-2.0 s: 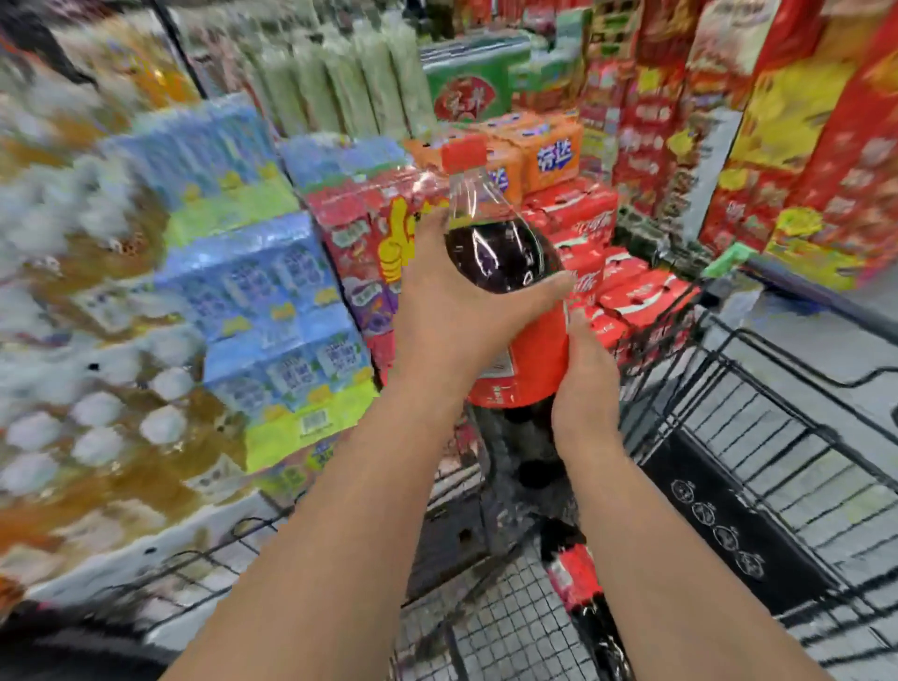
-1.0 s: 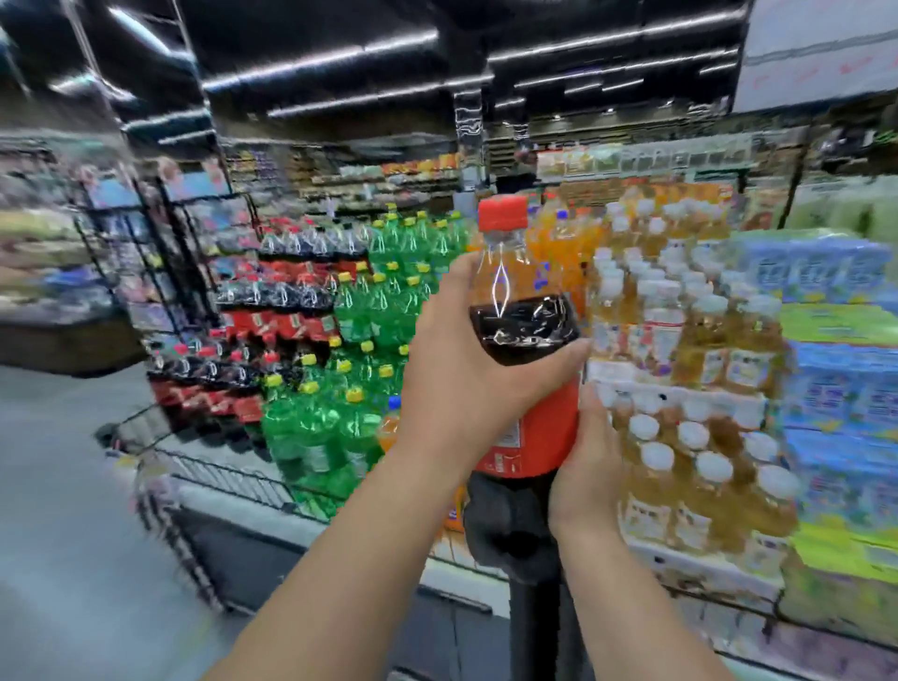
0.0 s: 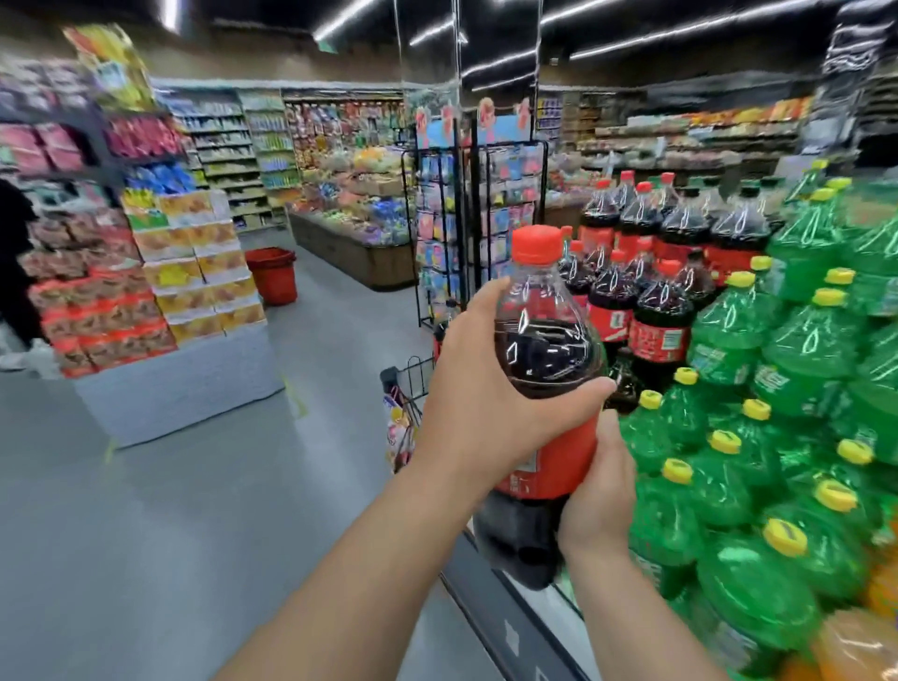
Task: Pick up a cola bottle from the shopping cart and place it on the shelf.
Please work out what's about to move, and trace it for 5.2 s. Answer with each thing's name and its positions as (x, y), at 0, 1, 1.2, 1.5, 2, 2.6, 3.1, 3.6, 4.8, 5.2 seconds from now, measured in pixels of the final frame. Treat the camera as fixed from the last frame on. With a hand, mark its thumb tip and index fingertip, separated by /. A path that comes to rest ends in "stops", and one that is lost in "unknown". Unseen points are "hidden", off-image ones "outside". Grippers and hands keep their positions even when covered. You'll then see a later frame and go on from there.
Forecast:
large cola bottle with red cap: (540, 414) (507, 309) (515, 324) (525, 357) (530, 410) (531, 430) (521, 423) (513, 422) hidden hidden
left hand: (618, 390)/(522, 278) (527, 318)/(522, 258) (525, 334)/(542, 285) (525, 368)/(553, 324) (518, 424)/(547, 374) (523, 443)/(550, 396) (541, 417)/(564, 409) (549, 371)/(557, 377) outside unknown
right hand: (603, 411)/(555, 410) (553, 344)/(537, 342) (558, 367)/(543, 362) (558, 401)/(563, 392) (552, 468)/(541, 450) (554, 485)/(543, 464) (555, 459)/(541, 442) (550, 443)/(540, 438) unknown

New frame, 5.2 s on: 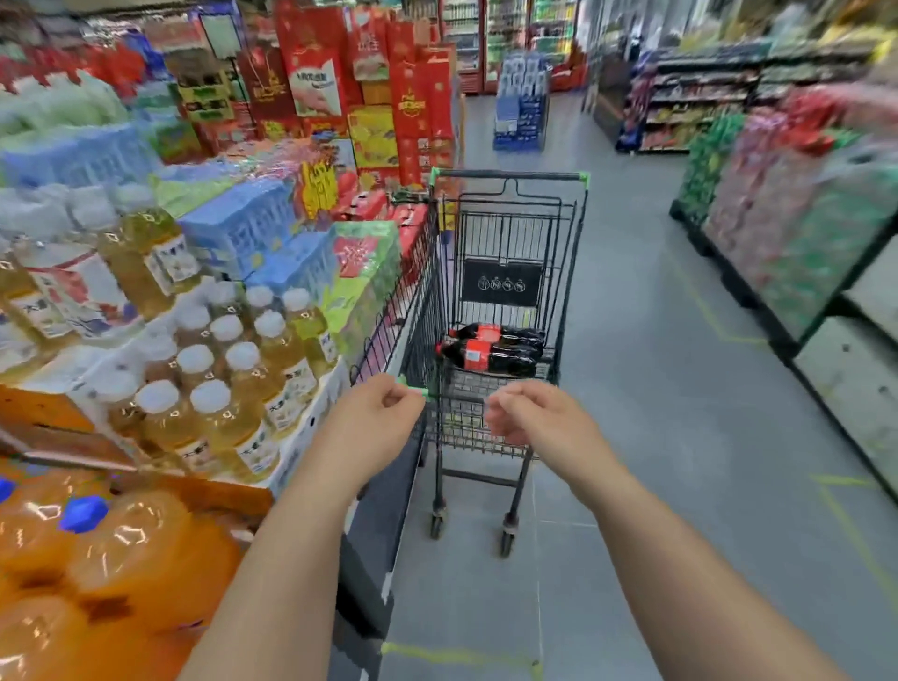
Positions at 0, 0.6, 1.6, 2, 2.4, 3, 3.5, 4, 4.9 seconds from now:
large cola bottle with red cap: (485, 358) (485, 358) (485, 358) (483, 357) (485, 367) (482, 354) (471, 267) (454, 163) (327, 163)
left hand: (414, 385)/(412, 411) (471, 273)/(470, 292) (459, 311)/(455, 320) (467, 328)/(470, 344) (470, 333)/(470, 357) (468, 319)/(452, 334) (472, 233)/(450, 241) (473, 123)/(434, 122) (366, 85)/(278, 43)
right hand: (500, 395)/(481, 407) (517, 273)/(508, 282) (487, 299)/(486, 308) (491, 331)/(495, 335) (493, 342)/(496, 343) (485, 327)/(484, 337) (487, 248)/(479, 253) (476, 159)/(468, 173) (334, 165)/(323, 172)

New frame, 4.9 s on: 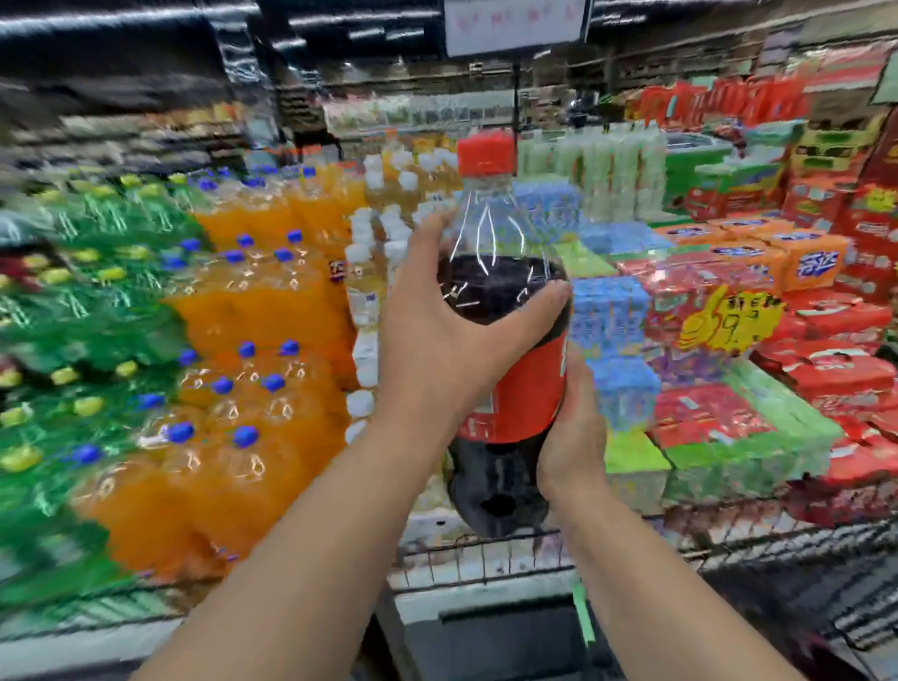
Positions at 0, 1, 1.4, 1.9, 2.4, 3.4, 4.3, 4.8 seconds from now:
large cola bottle with red cap: (505, 348) outside outside outside outside outside outside outside
left hand: (569, 292)/(471, 200) outside outside outside outside outside outside outside
right hand: (552, 347)/(514, 350) outside outside outside outside outside outside outside

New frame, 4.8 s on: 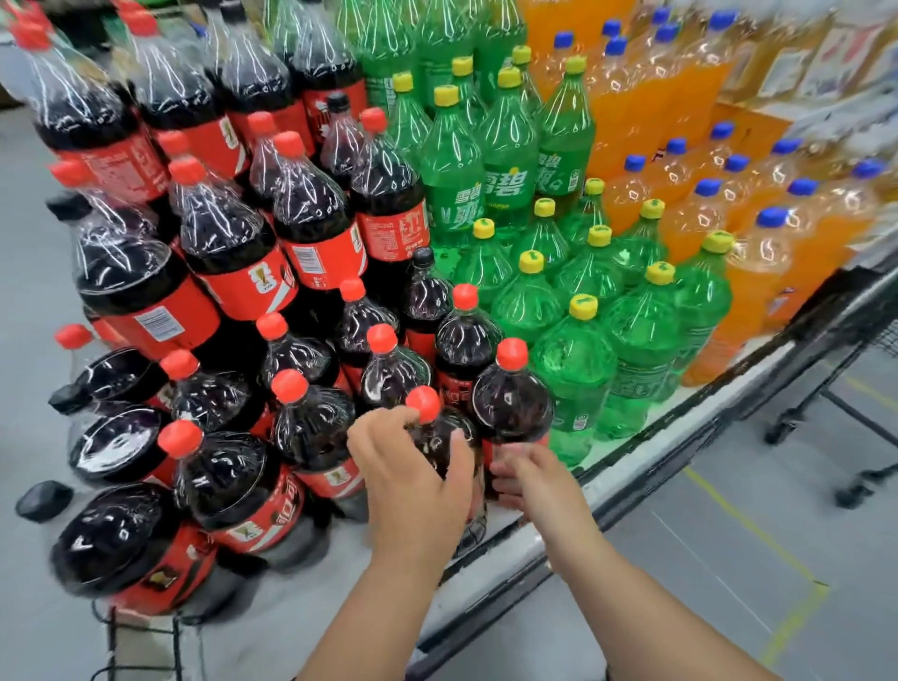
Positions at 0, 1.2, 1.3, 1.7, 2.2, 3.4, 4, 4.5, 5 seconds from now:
left hand: (460, 434)/(424, 413) outside outside outside outside outside outside outside outside
right hand: (501, 457)/(487, 458) outside outside outside outside outside outside outside outside

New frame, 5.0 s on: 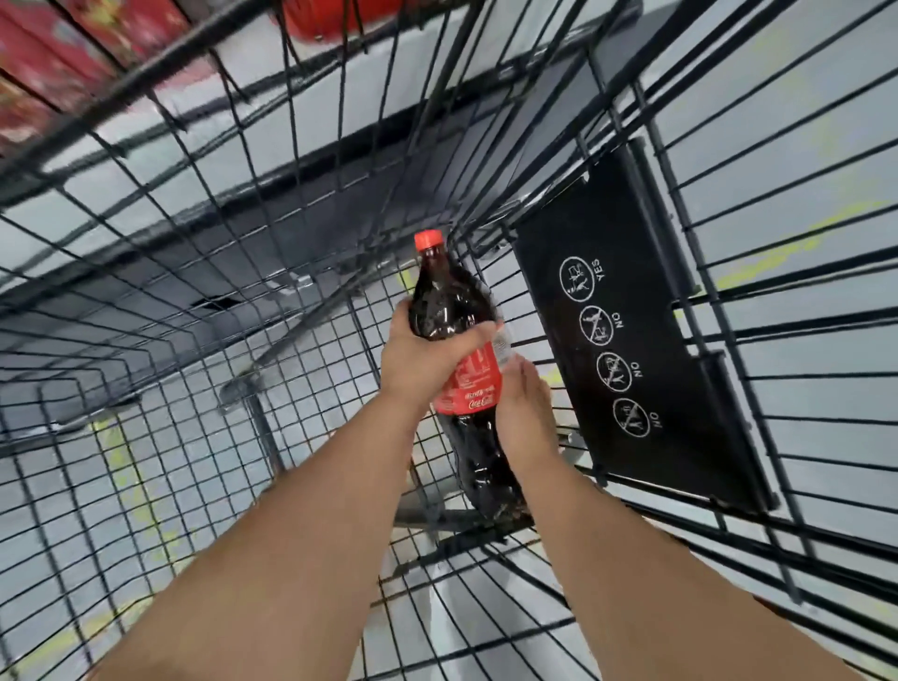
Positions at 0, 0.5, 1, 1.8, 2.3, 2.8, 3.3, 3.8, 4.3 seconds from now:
large cola bottle with red cap: (467, 379) (454, 295) hidden hidden hidden hidden hidden hidden hidden
left hand: (495, 323)/(437, 297) (646, 209)/outside unknown
right hand: (512, 358)/(495, 358) (583, 204)/(491, 252) unknown

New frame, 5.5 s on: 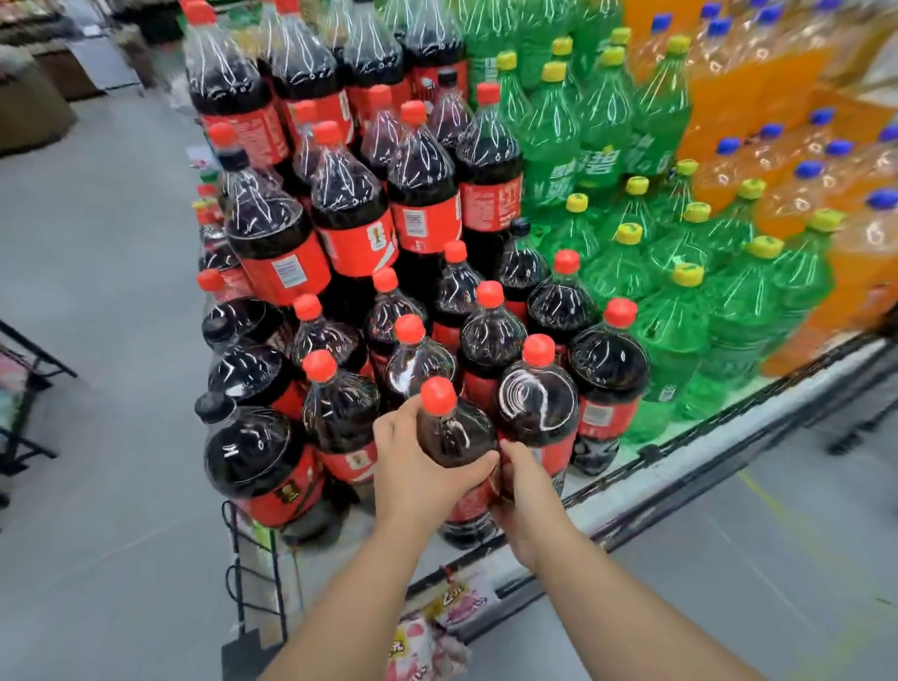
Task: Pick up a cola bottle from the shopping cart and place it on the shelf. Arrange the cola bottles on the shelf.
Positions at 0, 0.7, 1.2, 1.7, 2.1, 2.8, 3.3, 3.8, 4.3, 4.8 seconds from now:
large cola bottle with red cap: (460, 459) (455, 464) (446, 520) hidden hidden hidden hidden hidden hidden hidden
large cola bottle with red cap: hidden hidden hidden hidden (228, 279) (228, 279) (228, 279) (224, 283) (225, 299) (225, 300)
left hand: (496, 461)/(436, 396) (424, 404)/(425, 396) (312, 428)/(341, 445) outside/(19, 546) outside (34, 276)/(43, 297) (179, 246)/(182, 244) (213, 269)/(234, 247) (211, 289)/(233, 256) (208, 290)/(232, 262)
right hand: (494, 445)/(470, 449) (488, 432)/(471, 449) (378, 424)/(358, 422) (81, 498)/(30, 529) outside (55, 251)/(38, 259) (162, 217)/(167, 217) (203, 223)/(206, 217) (211, 248)/(212, 241) (205, 247)/(215, 243)

